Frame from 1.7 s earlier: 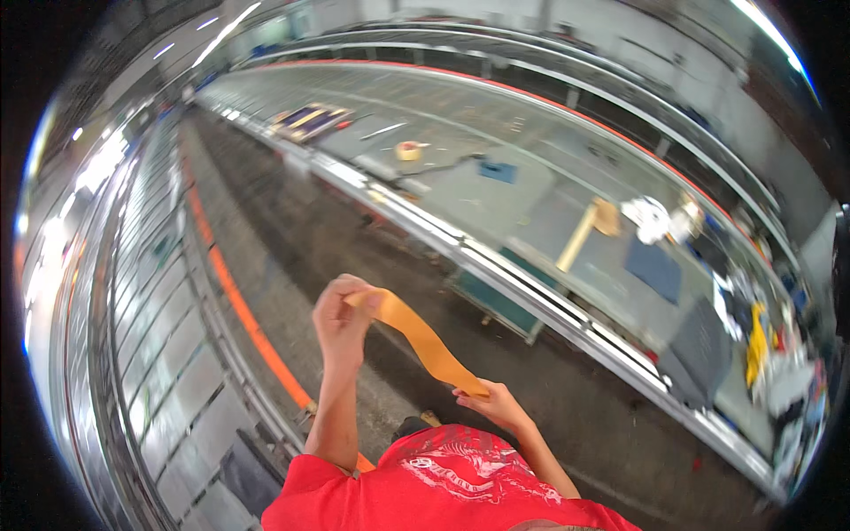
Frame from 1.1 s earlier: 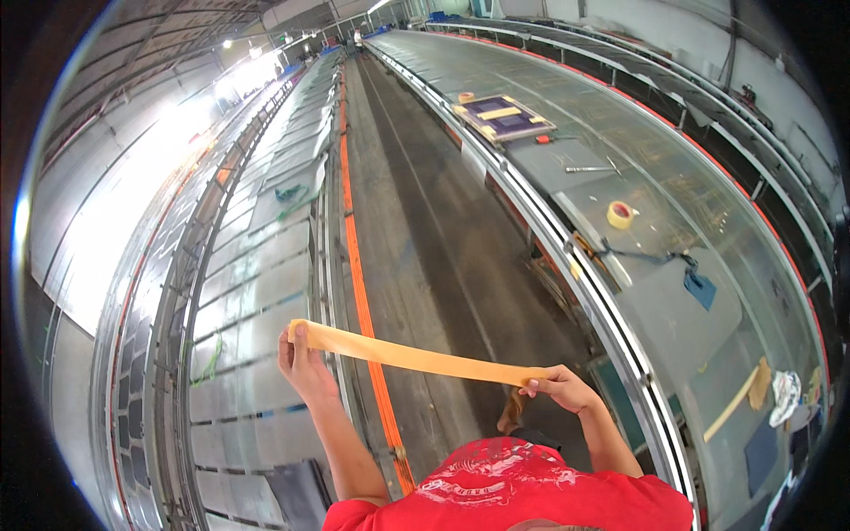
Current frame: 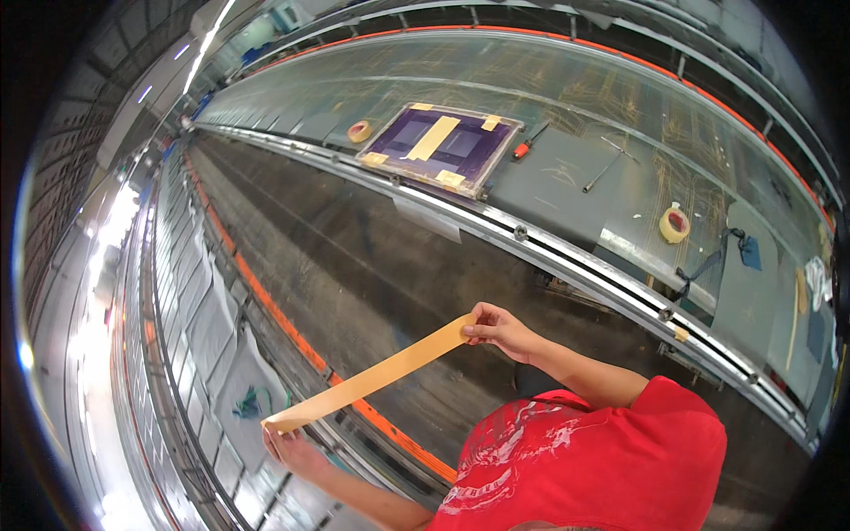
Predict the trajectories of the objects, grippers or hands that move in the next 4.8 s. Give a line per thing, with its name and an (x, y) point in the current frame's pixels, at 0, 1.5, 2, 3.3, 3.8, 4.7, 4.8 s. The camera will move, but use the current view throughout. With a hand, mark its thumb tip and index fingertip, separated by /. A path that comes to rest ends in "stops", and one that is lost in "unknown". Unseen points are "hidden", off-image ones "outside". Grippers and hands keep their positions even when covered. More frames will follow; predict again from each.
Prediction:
strip of yellow tape: (377, 377) (410, 199) (410, 202) (415, 202) (419, 204) (427, 197) (427, 198)
left hand: (269, 434)/(263, 423) (367, 179)/(368, 181) (370, 184)/(371, 187) (373, 183)/(374, 187) (377, 184)/(377, 187) (381, 178)/(381, 181) (382, 177)/(382, 181)
right hand: (467, 328)/(472, 324) (464, 223)/(471, 228) (466, 222)/(470, 228) (471, 221)/(476, 228) (475, 224)/(479, 231) (482, 217)/(488, 225) (483, 218)/(489, 226)

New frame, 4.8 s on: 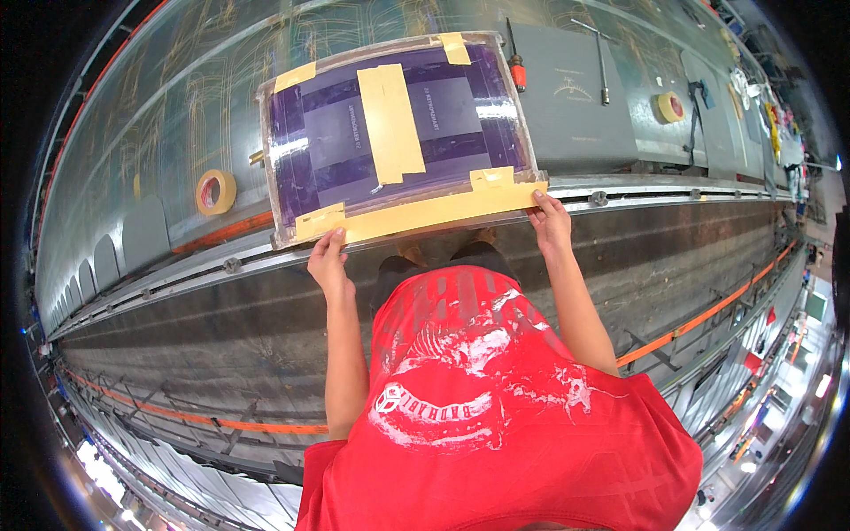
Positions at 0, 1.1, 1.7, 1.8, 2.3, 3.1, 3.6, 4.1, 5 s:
strip of yellow tape: (441, 210) (441, 200) (439, 202) (439, 202) (434, 210) (435, 217) (430, 205) (428, 205) (422, 206)
left hand: (338, 230)/(334, 232) (340, 223)/(334, 223) (340, 224)/(336, 224) (339, 224)/(335, 224) (335, 235)/(333, 235) (334, 239)/(333, 239) (331, 226)/(327, 225) (330, 224)/(327, 225) (326, 232)/(312, 238)

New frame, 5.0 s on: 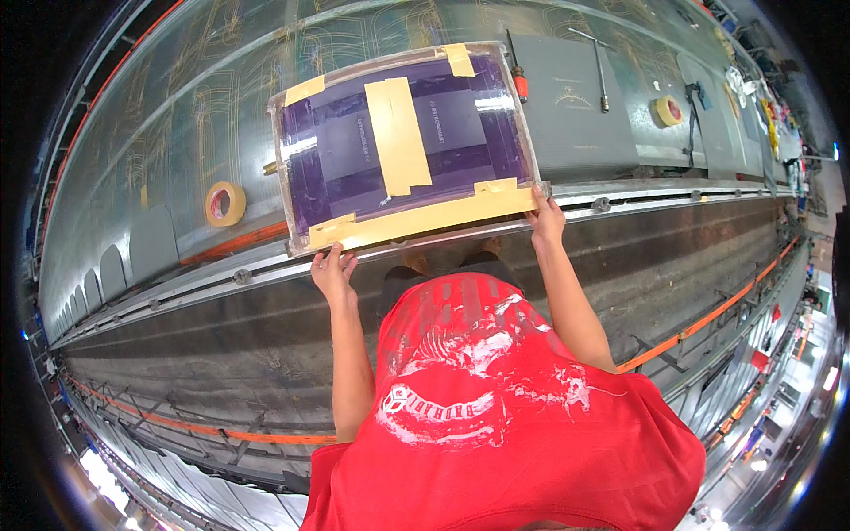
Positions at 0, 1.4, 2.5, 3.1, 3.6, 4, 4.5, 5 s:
strip of yellow tape: (430, 218) (409, 194) (420, 160) (388, 113) (397, 161) (398, 187) (382, 189) (398, 198)
purple screen printing frame: (401, 141) (400, 131) (399, 118) (372, 91) (397, 114) (394, 130) (390, 129) (385, 134)
left hand: (337, 245)/(322, 251) (321, 215)/(333, 207) (328, 190)/(314, 176) (317, 136)/(300, 129) (296, 180)/(322, 154) (294, 213)/(320, 181) (293, 231)/(349, 168) (297, 234)/(334, 178)
right hand: (534, 187)/(535, 189) (492, 177)/(478, 177) (538, 171)/(528, 167) (422, 122)/(382, 99) (427, 179)/(410, 162) (493, 191)/(482, 180) (421, 196)/(412, 186) (310, 212)/(299, 202)

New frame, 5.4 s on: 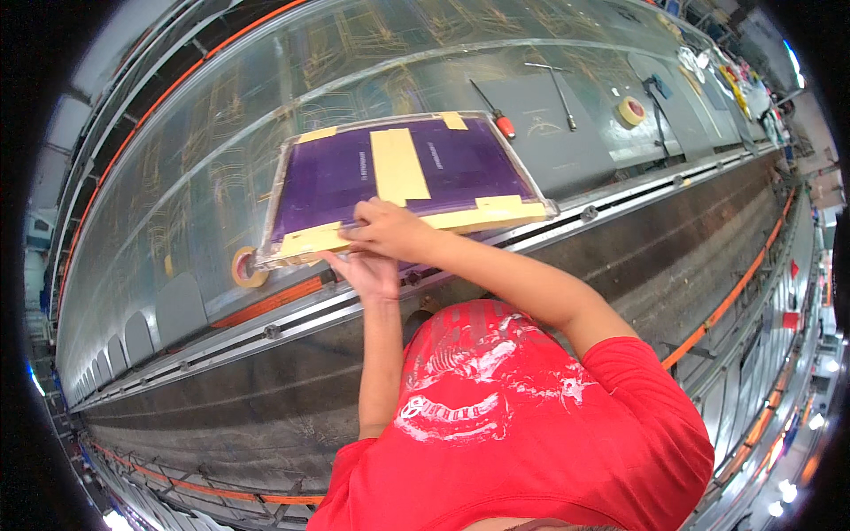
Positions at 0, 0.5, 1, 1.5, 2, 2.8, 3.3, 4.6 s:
strip of yellow tape: (432, 222) (408, 238) (403, 236) (405, 226) (417, 230) (438, 249) stops
purple screen printing frame: (400, 174) (394, 179) (395, 179) (398, 173) (403, 178) (410, 191) stops
left hand: (317, 254)/(349, 215) (312, 256)/(347, 219) (369, 239)/(368, 226) (333, 247)/(357, 228) (328, 252)/(347, 235) (384, 254)/(382, 252) (396, 254)/(395, 252) (371, 269)/(375, 265)
right hand: (365, 246)/(347, 234) (527, 235)/(514, 222) (479, 267)/(472, 249) (388, 243)/(377, 227) (525, 221)/(515, 208) (524, 218)/(519, 226) (492, 228)/(498, 231) (516, 220)/(517, 226)

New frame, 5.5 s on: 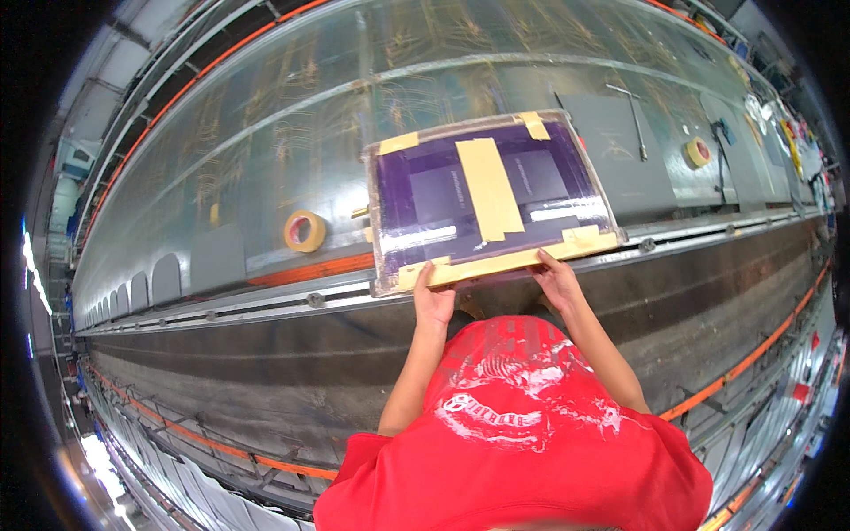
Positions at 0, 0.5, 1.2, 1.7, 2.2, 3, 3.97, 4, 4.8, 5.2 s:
strip of yellow tape: (505, 263) (476, 239) (467, 232) (446, 173) (391, 59) (464, 98) (460, 125) stops
purple screen printing frame: (487, 195) (468, 138) (503, 127) (540, 106) (553, 53) (476, 176) (476, 192) stops
roll of yellow tape: (304, 231) (304, 231) (304, 231) (304, 231) (304, 231) (304, 231) (309, 225) (306, 225) (438, 317) (441, 318)
left hand: (429, 264)/(432, 257) (372, 237)/(366, 219) (355, 212)/(361, 177) (272, 155)/(337, 99) (351, 240)/(358, 232) (366, 217)/(363, 234) (325, 225)/(319, 227) (321, 230)/(313, 228) (464, 328)/(445, 319) (476, 331)/(455, 319)
right hand: (542, 251)/(537, 248) (513, 288)/(503, 279) outside outside (744, 58)/(711, 38) (545, 240)/(531, 246) (553, 266)/(544, 262) (550, 268)/(541, 265) (470, 323)/(457, 296) (481, 313)/(479, 301)

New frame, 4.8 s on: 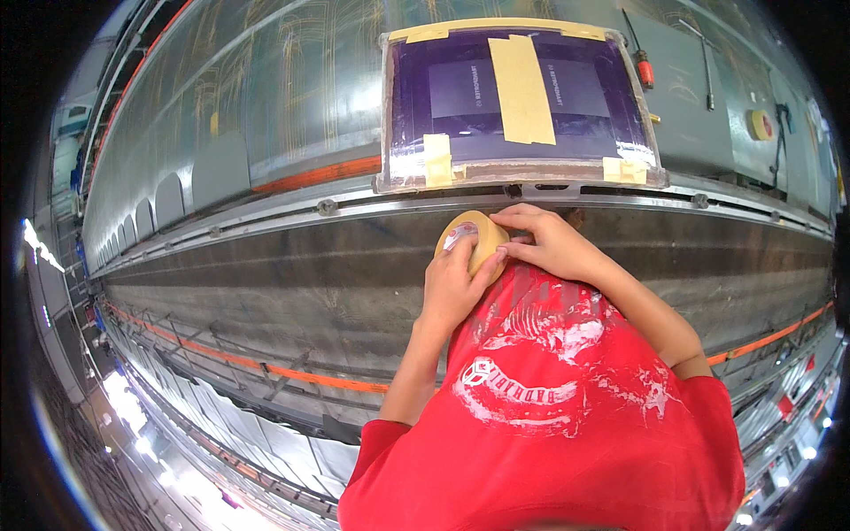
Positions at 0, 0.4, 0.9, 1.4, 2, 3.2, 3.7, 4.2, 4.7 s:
roll of yellow tape: (471, 243) (477, 244) (401, 241) (345, 203) (336, 187) (325, 126) (333, 139) (333, 139) hidden
strip of yellow tape: hidden hidden (519, 232) (529, 193) (513, 181) hidden hidden (688, 158) (548, 92)
left hand: (499, 256)/(477, 241) (514, 262)/(489, 243) (443, 248)/(422, 242) (372, 204)/(359, 198) (369, 184)/(353, 184) (340, 121)/(330, 113) (570, 153)/(544, 57) (527, 204)/(535, 163) (323, 149)/(329, 140)
right hand: (506, 250)/(494, 216) (520, 240)/(518, 225) (611, 220)/(609, 215) (661, 191)/(659, 191) (660, 181)/(661, 182) unknown

